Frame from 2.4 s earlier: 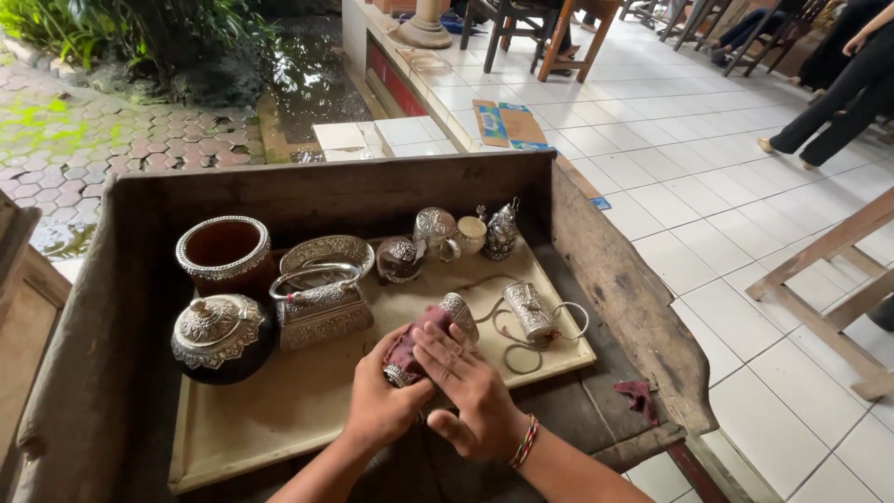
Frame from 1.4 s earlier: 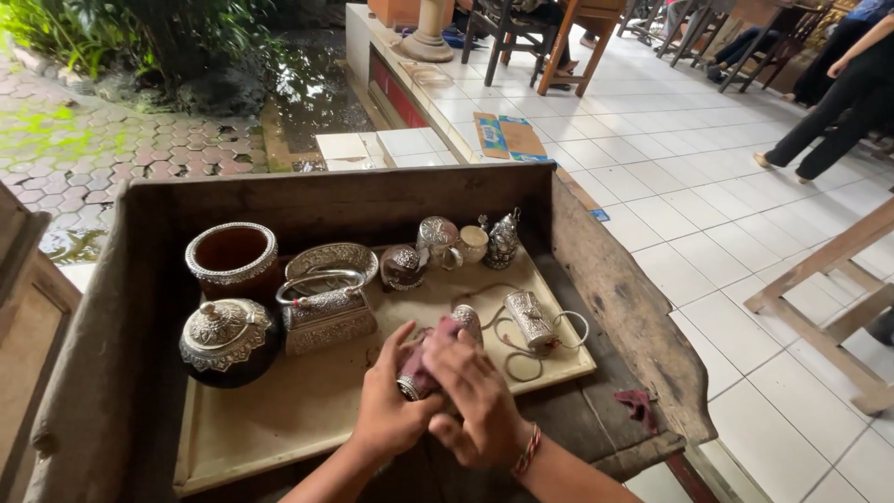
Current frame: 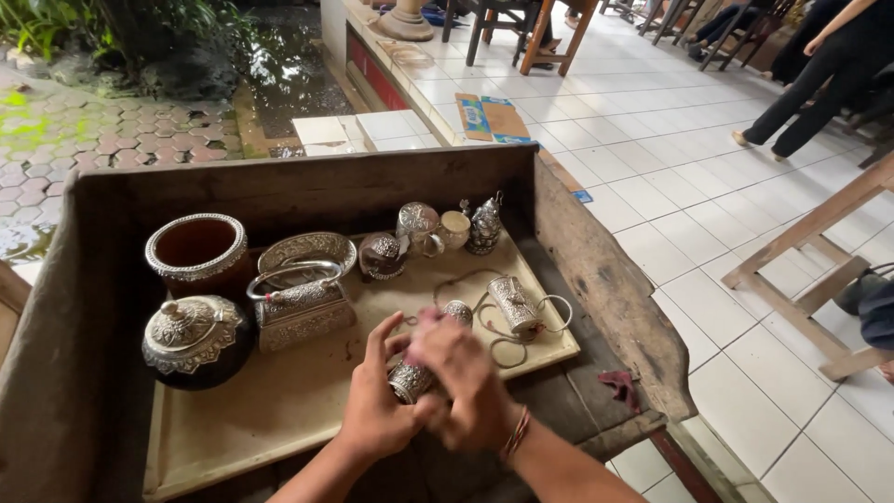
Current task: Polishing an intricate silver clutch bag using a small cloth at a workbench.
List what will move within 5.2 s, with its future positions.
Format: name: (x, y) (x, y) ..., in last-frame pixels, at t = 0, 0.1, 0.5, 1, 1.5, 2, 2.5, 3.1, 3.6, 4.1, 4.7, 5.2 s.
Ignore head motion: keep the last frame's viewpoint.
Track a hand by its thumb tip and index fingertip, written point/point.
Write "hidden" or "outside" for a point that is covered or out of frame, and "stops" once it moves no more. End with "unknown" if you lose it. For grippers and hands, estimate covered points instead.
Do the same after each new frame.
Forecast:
small maroon polishing cloth: (430, 323) (408, 337) (416, 345) (413, 347) (442, 319) (436, 323) (426, 315) (426, 325) (434, 328) (424, 333) (431, 334) (442, 320)
right hand: (426, 408)/(408, 355) (412, 440)/(393, 375) (416, 415)/(407, 362) (429, 366)/(408, 342) (448, 335)/(438, 312) (438, 345)/(426, 329) (422, 390)/(405, 347) (442, 347)/(420, 322) (443, 340)/(433, 317) (429, 368)/(418, 331) (439, 345)/(421, 323) (455, 335)/(443, 304)

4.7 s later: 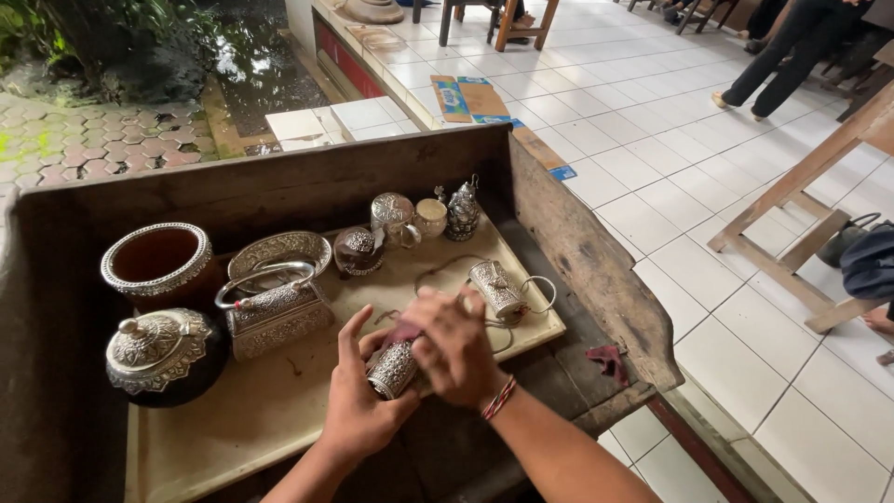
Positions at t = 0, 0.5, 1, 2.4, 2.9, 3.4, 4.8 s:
engraved silver clutch bag: (405, 354) (408, 349) (407, 351) (379, 342) (387, 334) (381, 343) (377, 340)
small maroon polishing cloth: (408, 328) (419, 313) (408, 326) (404, 286) (363, 330) (376, 309) (367, 310)
left hand: (412, 392)/(373, 308) (412, 389)/(372, 307) (415, 388)/(373, 308) (376, 354)/(365, 317) (342, 320)/(361, 325) (336, 325)/(354, 313) (328, 314)/(360, 312)
right hand: (416, 340)/(398, 318) (433, 327)/(420, 296) (420, 362)/(407, 313) (413, 332)/(409, 286) (380, 425)/(367, 343) (383, 370)/(375, 310) (374, 360)/(364, 314)

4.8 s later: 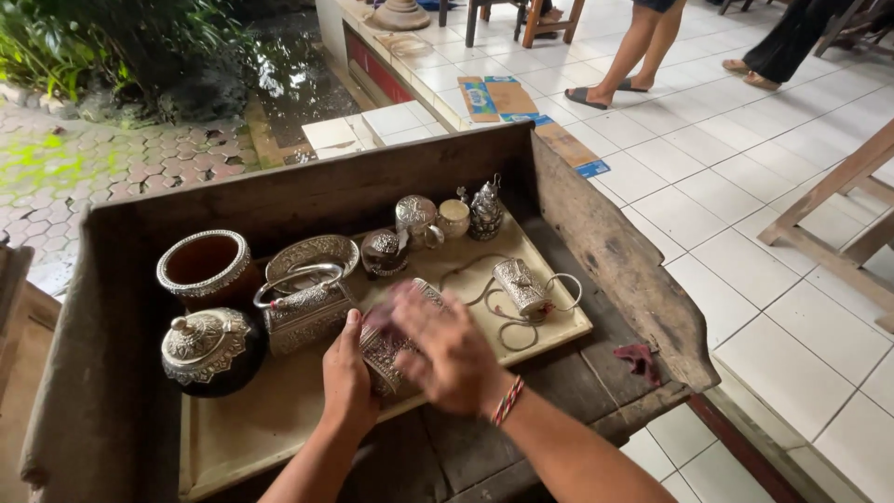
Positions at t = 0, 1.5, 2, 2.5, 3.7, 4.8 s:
small maroon polishing cloth: (390, 307) (382, 325) (422, 294) (385, 332) (413, 311) (393, 327)
left hand: (354, 312)/(385, 310) (345, 310)/(389, 311) (354, 316)/(379, 317) (349, 317)/(372, 330) (341, 311)/(371, 322) (338, 310)/(376, 315)
right hand: (396, 355)/(388, 312) (391, 393)/(385, 331) (416, 351)/(424, 299) (385, 446)/(380, 355) (412, 389)/(414, 321) (410, 391)/(401, 327)

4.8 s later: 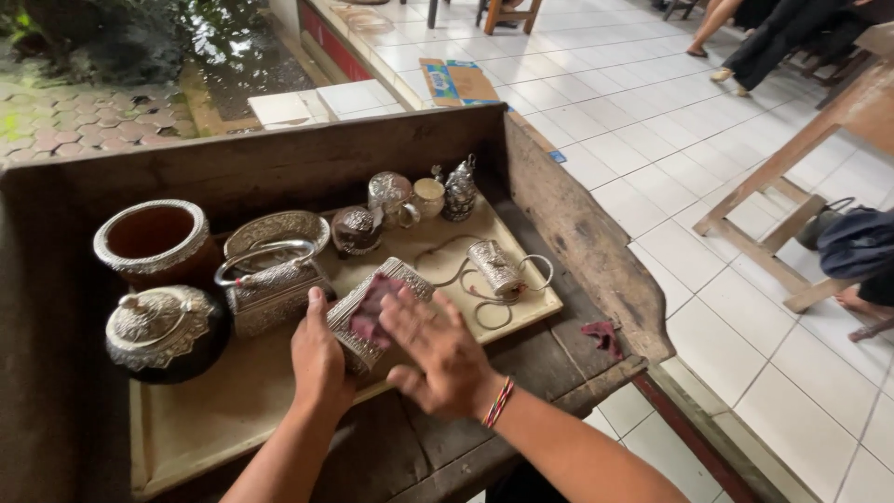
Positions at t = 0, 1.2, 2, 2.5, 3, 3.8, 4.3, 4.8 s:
small maroon polishing cloth: (374, 307) (379, 276) (372, 288) (359, 313) (395, 276) (386, 276) (374, 291) (390, 274)
left hand: (313, 291)/(351, 297) (314, 283)/(352, 304) (319, 282)/(347, 303) (324, 292)/(343, 324) (384, 317)/(362, 288) (362, 309)/(368, 287) (356, 302)/(366, 291) (359, 301)/(366, 288)
right hand: (393, 372)/(382, 307) (375, 339)/(380, 276) (382, 356)/(381, 293) (378, 380)/(363, 314) (407, 323)/(417, 263) (396, 331)/(387, 290) (394, 342)/(376, 298) (400, 327)/(395, 282)

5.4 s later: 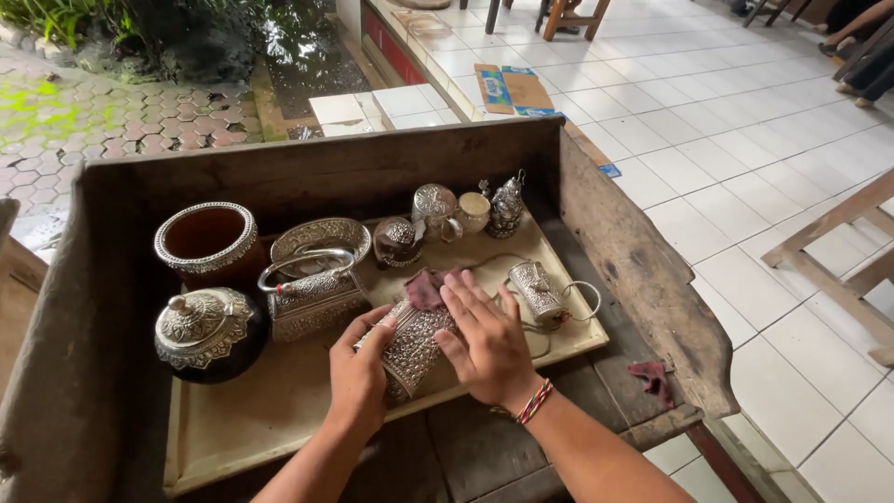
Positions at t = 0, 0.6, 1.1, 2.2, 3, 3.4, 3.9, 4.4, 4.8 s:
engraved silver clutch bag: (416, 340) (413, 338) (407, 329) (413, 327) (413, 326) (409, 329) (412, 326) (409, 324) (397, 328)
small maroon polishing cloth: (429, 288) (424, 286) (412, 302) (398, 310) (423, 285) (417, 293) (403, 312) (408, 303) (418, 307)
left hand: (391, 321)/(397, 309) (391, 313)/(381, 318) (419, 378)/(373, 322) (426, 376)/(374, 322) (414, 379)/(378, 327) (428, 376)/(377, 326) (425, 375)/(374, 321) (424, 373)/(377, 322) (402, 354)/(369, 322)
right hand: (438, 333)/(440, 289) (426, 351)/(439, 285) (427, 356)/(419, 307) (415, 370)/(404, 319) (431, 335)/(432, 284) (419, 356)/(413, 303) (419, 370)/(408, 316) (412, 374)/(397, 315) (415, 393)/(420, 320)

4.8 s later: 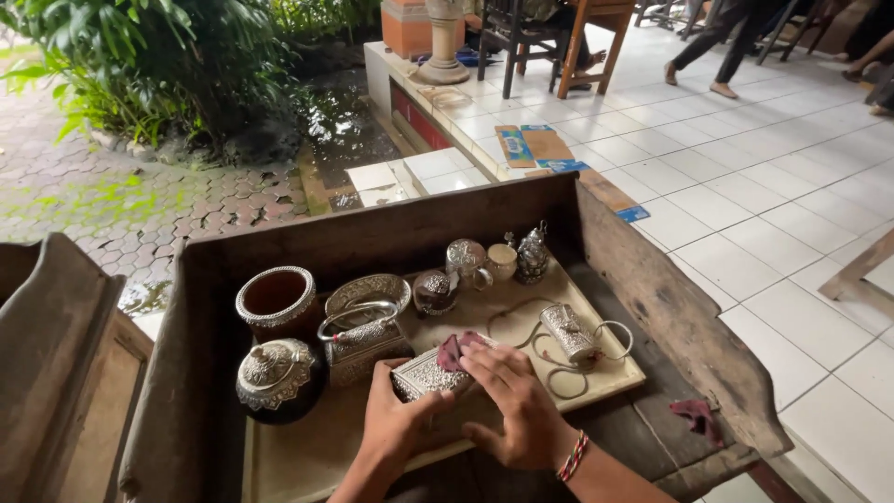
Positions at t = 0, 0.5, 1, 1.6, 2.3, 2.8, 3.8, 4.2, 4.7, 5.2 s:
engraved silver clutch bag: (440, 372) (407, 380) (384, 368) (390, 369) (384, 367) (386, 366) (393, 368) (386, 370) (393, 368) (395, 369)
small maroon polishing cloth: (458, 349) (417, 338) (434, 325) (433, 327) (424, 335) (437, 321) (453, 306) (456, 321) (425, 351) (421, 355)
left hand: (446, 395)/(414, 367) (369, 416)/(408, 317) (341, 387)/(370, 325) (336, 387)/(380, 333) (332, 387)/(374, 333) (340, 390)/(373, 331) (340, 393)/(381, 334) (330, 400)/(370, 325) (355, 399)/(378, 335) (355, 397)/(380, 335)
right hand: (461, 429)/(460, 361) (438, 394)/(435, 340) (421, 400)/(436, 341) (431, 411)/(450, 337) (431, 419)/(442, 341) (431, 415)/(446, 329) (451, 389)/(460, 322) (435, 421)/(452, 334) (416, 490)/(428, 362) (426, 476)/(423, 376)

